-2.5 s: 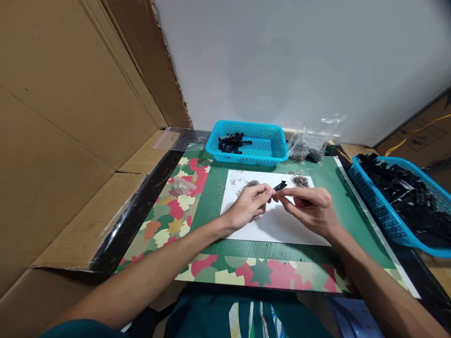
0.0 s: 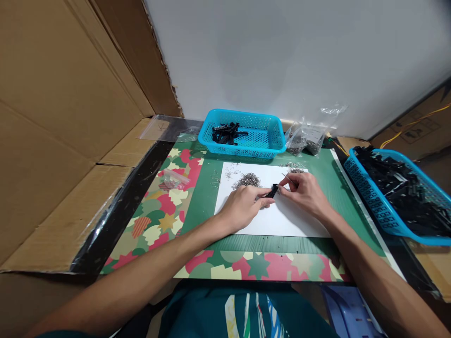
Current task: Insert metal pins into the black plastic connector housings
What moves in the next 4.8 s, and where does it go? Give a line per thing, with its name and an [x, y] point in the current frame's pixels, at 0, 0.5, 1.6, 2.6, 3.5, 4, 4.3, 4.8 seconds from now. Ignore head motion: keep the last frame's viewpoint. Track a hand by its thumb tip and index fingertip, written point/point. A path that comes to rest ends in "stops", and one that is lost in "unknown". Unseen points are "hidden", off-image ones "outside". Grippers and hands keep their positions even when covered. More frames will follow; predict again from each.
black plastic connector housing: [272, 191] [272, 191] [270, 190] [272, 189] [242, 154] stops
thin metal rod tool: [285, 177] [285, 178] [293, 171] [286, 175] [266, 184] [265, 185] [268, 181] [262, 186]
left hand: [273, 200]/[276, 193] [272, 201]/[275, 193] [272, 197]/[273, 191] [270, 196]/[274, 193] [244, 162]/[245, 162] [245, 163]/[247, 164] [245, 164]/[250, 164] [249, 168]/[258, 169]
right hand: [280, 187]/[282, 191] [280, 187]/[282, 193] [285, 175]/[285, 176] [279, 183]/[278, 186] [272, 185]/[267, 189] [265, 187]/[262, 189] [269, 184]/[270, 189] [265, 188]/[263, 191]

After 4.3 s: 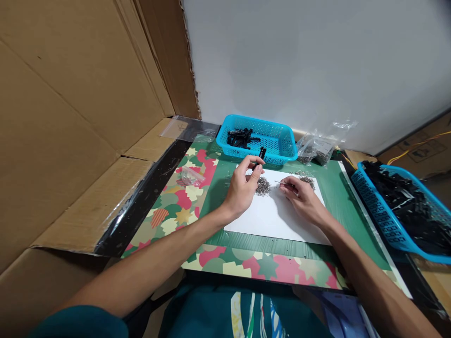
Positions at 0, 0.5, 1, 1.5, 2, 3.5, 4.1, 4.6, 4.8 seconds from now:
black plastic connector housing: [261, 156] [260, 157] [258, 157] [277, 175] [276, 174] [282, 177] stops
thin metal rod tool: [280, 184] [274, 189] [273, 189] [289, 188] [287, 189] [296, 197] [295, 203] stops
left hand: [262, 166]/[266, 166] [265, 170]/[273, 172] [263, 170]/[270, 172] [286, 188]/[284, 191] [281, 185]/[279, 192] [286, 193]/[279, 166] [286, 195]/[281, 170] stops
right hand: [281, 187]/[281, 192] [276, 191]/[274, 193] [275, 190]/[274, 193] [290, 187]/[287, 191] [288, 188]/[287, 193] [289, 186]/[290, 189] [288, 190]/[285, 191] stops

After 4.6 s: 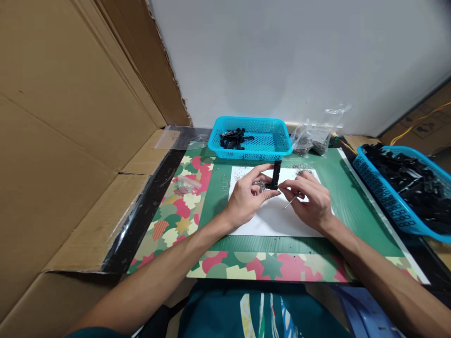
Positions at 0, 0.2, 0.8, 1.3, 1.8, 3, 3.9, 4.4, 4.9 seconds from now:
black plastic connector housing: [276, 176] [276, 176] [276, 175] [277, 176] [283, 181] [278, 193] [275, 193] [275, 193] [278, 182]
thin metal rod tool: [291, 201] [292, 201] [292, 201] [293, 202] [295, 196] [298, 169] [282, 177] [282, 180] [306, 160]
left hand: [281, 192]/[274, 167] [281, 192]/[274, 168] [282, 193]/[274, 169] [281, 193]/[277, 170] [278, 187]/[286, 177] [276, 201]/[273, 199] [275, 200]/[270, 200] [274, 200]/[272, 200] [273, 188]/[274, 181]
right hand: [286, 187]/[280, 191] [286, 187]/[280, 192] [285, 187]/[280, 191] [283, 189]/[279, 194] [288, 183]/[280, 184] [302, 165]/[298, 175] [277, 192]/[278, 197] [278, 193]/[278, 203] [295, 166]/[297, 177]

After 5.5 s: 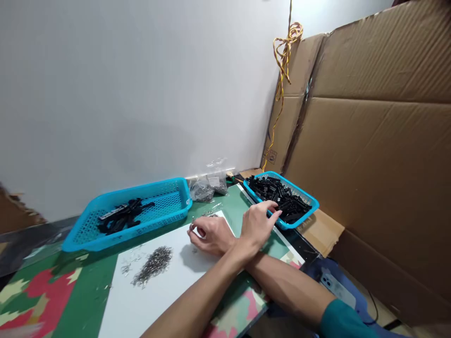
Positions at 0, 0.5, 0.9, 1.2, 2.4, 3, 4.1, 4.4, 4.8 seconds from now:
black plastic connector housing: hidden hidden hidden hidden [157, 239] [173, 259] [169, 264] [169, 263] [169, 260]
thin metal rod tool: [192, 223] [202, 219] [209, 216] [207, 218] [200, 245] hidden hidden hidden hidden
left hand: [279, 211]/[277, 207] [203, 193]/[208, 191] [135, 222]/[136, 217] [136, 217]/[134, 215] [159, 251]/[165, 252] [180, 269]/[184, 274] [178, 273]/[178, 285] [179, 269]/[184, 273] [175, 267]/[183, 272]
right hand: [188, 233]/[192, 235] [204, 223]/[205, 229] [203, 224]/[204, 229] [200, 226]/[203, 231] [199, 253]/[202, 258] [177, 268]/[185, 270] [187, 273]/[183, 274] [186, 264]/[187, 270] [187, 261]/[191, 264]

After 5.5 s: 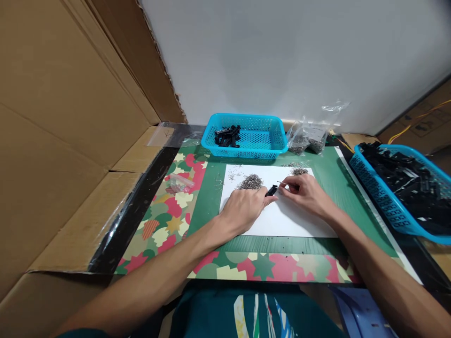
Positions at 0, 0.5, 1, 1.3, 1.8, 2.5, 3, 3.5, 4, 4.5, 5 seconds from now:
black plastic connector housing: [271, 192] [271, 192] [272, 191] [273, 192] [272, 192] [273, 192] [271, 180] [244, 155] stops
thin metal rod tool: [281, 183] [280, 186] [283, 187] [283, 185] [282, 182] [287, 182] [276, 185] [266, 188] [264, 188] [265, 181] [265, 184]
left hand: [276, 198]/[264, 202] [276, 198]/[265, 205] [274, 196]/[263, 204] [275, 198]/[263, 203] [276, 200]/[261, 201] [275, 199]/[261, 204] [267, 183]/[262, 198] [247, 162]/[248, 171] [246, 162]/[251, 173] stops
right hand: [280, 187]/[283, 195] [280, 190]/[283, 196] [280, 188]/[279, 193] [291, 173]/[283, 179] [281, 181]/[281, 187] [281, 184]/[283, 193] [292, 168]/[292, 182] [265, 191]/[262, 191] [266, 188]/[263, 190] [262, 181]/[263, 185] [263, 184]/[264, 188]

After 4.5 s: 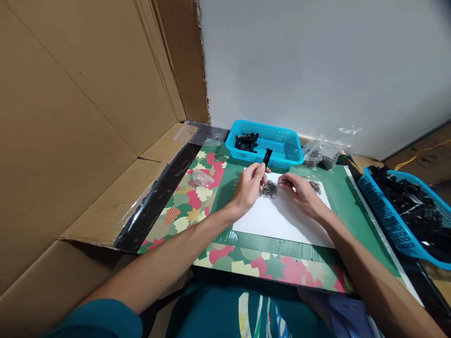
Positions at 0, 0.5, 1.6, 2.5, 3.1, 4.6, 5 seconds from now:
black plastic connector housing: [266, 160] [267, 160] [276, 173] [275, 173] [280, 170] [286, 178] [285, 178]
thin metal rod tool: [282, 185] [281, 188] hidden hidden hidden [294, 198] [293, 200]
left hand: [268, 162]/[269, 175] [268, 164]/[270, 175] [287, 179]/[278, 183] [285, 182]/[277, 186] [286, 174]/[287, 181] [288, 179]/[287, 184] [287, 179]/[285, 182]
right hand: [279, 185]/[279, 188] [280, 187]/[280, 192] [290, 182]/[288, 186] [286, 185]/[284, 185] [290, 187]/[289, 188] [289, 189]/[284, 192] [289, 189]/[284, 193]

